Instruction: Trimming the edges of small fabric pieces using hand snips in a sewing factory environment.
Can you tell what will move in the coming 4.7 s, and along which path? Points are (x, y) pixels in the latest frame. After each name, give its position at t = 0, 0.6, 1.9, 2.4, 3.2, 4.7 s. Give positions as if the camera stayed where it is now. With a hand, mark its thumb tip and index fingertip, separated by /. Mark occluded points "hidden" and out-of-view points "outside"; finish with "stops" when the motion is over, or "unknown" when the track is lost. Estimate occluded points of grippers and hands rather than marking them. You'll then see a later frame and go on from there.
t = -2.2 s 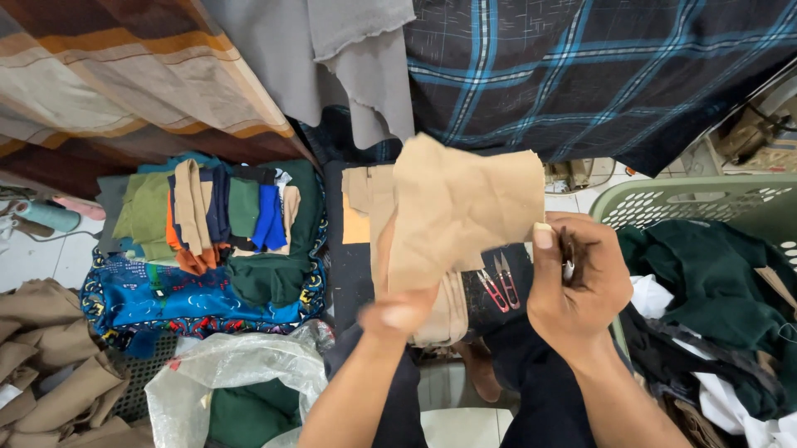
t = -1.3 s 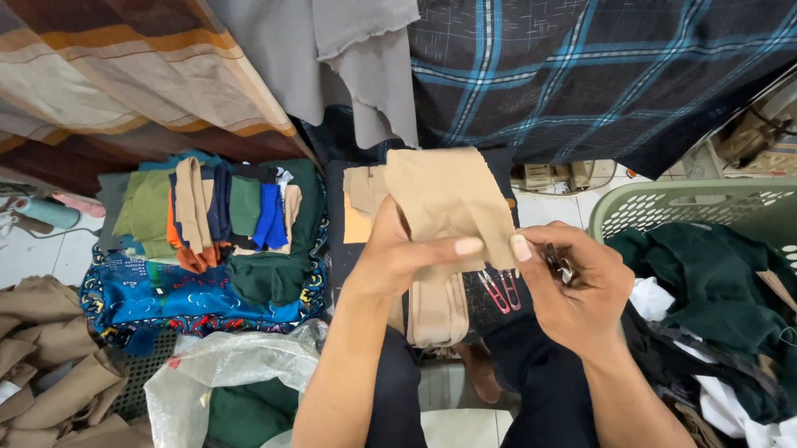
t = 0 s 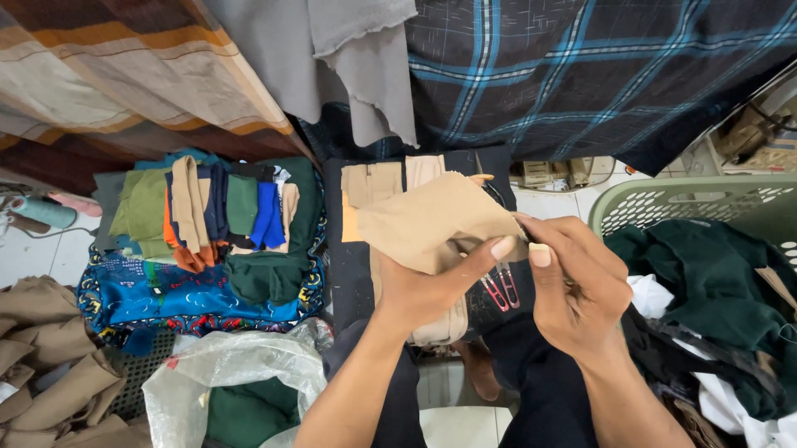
tan fabric piece: (438, 218) (439, 220) (446, 221) (444, 213) (447, 223) (448, 232)
dark metal thread snips: (533, 238) (534, 240) (547, 247) (558, 256) (537, 240) (535, 238)
left hand: (503, 241)/(490, 195) (504, 243)/(484, 189) (510, 242)/(496, 201) (482, 236)/(466, 186) (498, 228)/(510, 230) (498, 243)/(490, 219)
right hand: (537, 251)/(524, 217) (540, 250)/(529, 225) (557, 269)/(538, 229) (516, 241)/(523, 251) (553, 244)/(532, 207) (542, 248)/(535, 223)

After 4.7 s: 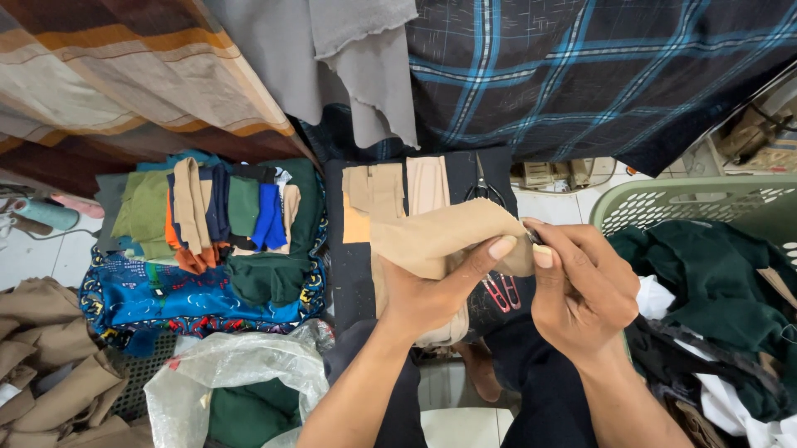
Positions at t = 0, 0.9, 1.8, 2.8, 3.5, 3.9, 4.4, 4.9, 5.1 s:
tan fabric piece: (448, 233) (453, 226) (439, 207) (450, 219) stops
dark metal thread snips: (536, 239) (558, 263) (560, 256) (532, 237) (534, 239) hidden hidden hidden hidden
left hand: (499, 244)/(491, 220) (512, 232)/(532, 239) (494, 226)/(470, 177) (502, 240)/(488, 202) (502, 243)/(484, 190) (504, 245)/(478, 182) stops
right hand: (543, 249)/(535, 224) (525, 244)/(533, 239) (520, 234)/(524, 228) (546, 240)/(522, 233) (550, 243)/(524, 234) (551, 235)/(526, 248) (547, 233)/(533, 260) (546, 231)/(548, 273) (547, 232)/(550, 277)

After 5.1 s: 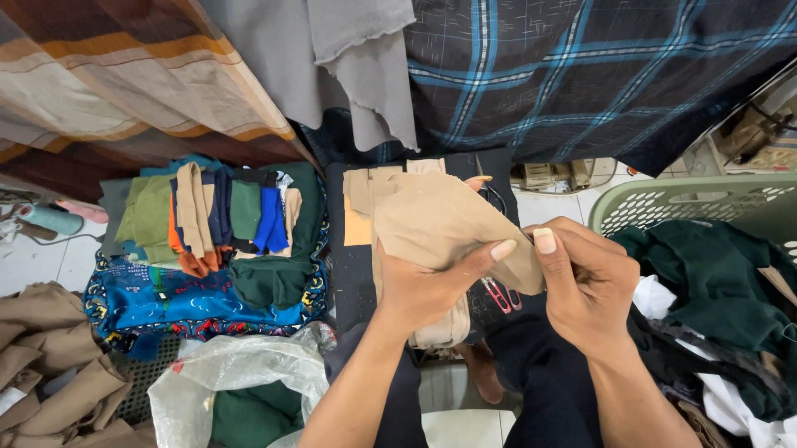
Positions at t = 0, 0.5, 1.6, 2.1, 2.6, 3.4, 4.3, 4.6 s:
dark metal thread snips: hidden hidden hidden hidden (542, 245) (531, 234) stops
left hand: (502, 246)/(474, 186) (505, 248)/(480, 192) (508, 249)/(487, 193) (511, 251)/(489, 196) (512, 252)/(490, 195) (491, 246)/(464, 211) (500, 249)/(479, 218) (500, 247)/(481, 218)
right hand: (542, 233)/(546, 277) (543, 235)/(541, 273) (545, 233)/(537, 266) (545, 233)/(537, 266) (564, 237)/(528, 244) (555, 236)/(520, 218) (538, 236)/(514, 225) (538, 235)/(514, 224)

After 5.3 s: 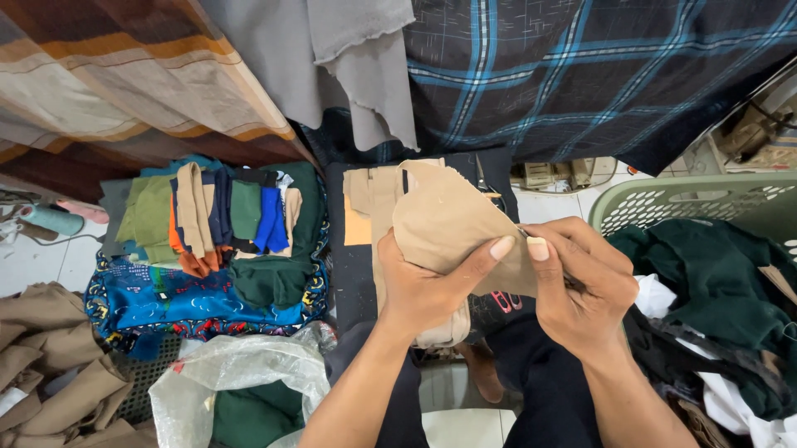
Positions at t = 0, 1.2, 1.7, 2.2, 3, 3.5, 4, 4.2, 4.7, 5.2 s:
tan fabric piece: (457, 224) (464, 228) (466, 230) (466, 231) (472, 233) (473, 233) (473, 233) (474, 233) (466, 230) (457, 227)
dark metal thread snips: (528, 235) hidden hidden hidden hidden hidden hidden hidden (553, 250) (549, 258)
left hand: (502, 247)/(482, 219) (508, 242)/(491, 222) (507, 241)/(490, 219) (507, 246)/(492, 225) (517, 251)/(502, 232) (519, 252)/(504, 234) (516, 254)/(504, 233) (517, 256)/(503, 233) (507, 247)/(488, 222) (479, 239)/(462, 222)
right hand: (539, 231)/(513, 222) (543, 229)/(512, 225) (545, 230)/(515, 229) (541, 227)/(517, 228) (552, 233)/(519, 236) (551, 233)/(522, 240) (547, 234)/(523, 241) (545, 231)/(523, 236) (525, 250)/(524, 223) (512, 249)/(512, 246)

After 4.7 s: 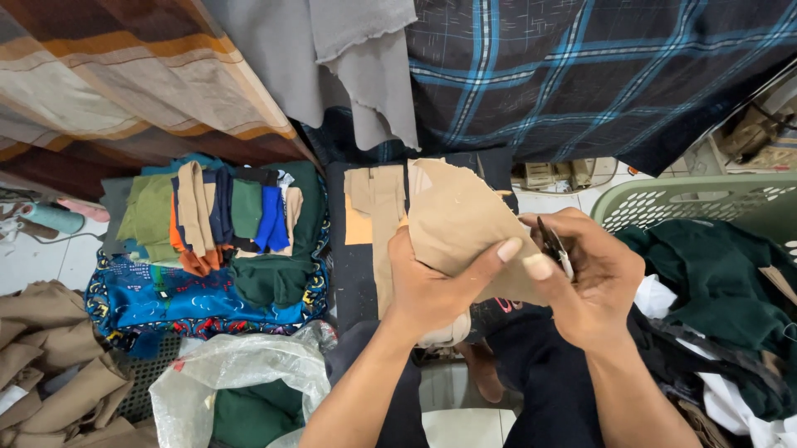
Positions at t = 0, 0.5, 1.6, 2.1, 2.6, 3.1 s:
dark metal thread snips: (554, 249) (551, 257) (523, 232) stops
left hand: (509, 246)/(490, 221) (481, 238)/(464, 221) (494, 243)/(464, 236) (498, 239)/(459, 243) (501, 239)/(454, 252) (503, 235)/(447, 260)
right hand: (526, 249)/(526, 222) (513, 248)/(514, 245) (541, 230)/(507, 238) (540, 229)/(506, 237) (539, 226)/(506, 246) (539, 227)/(507, 247)

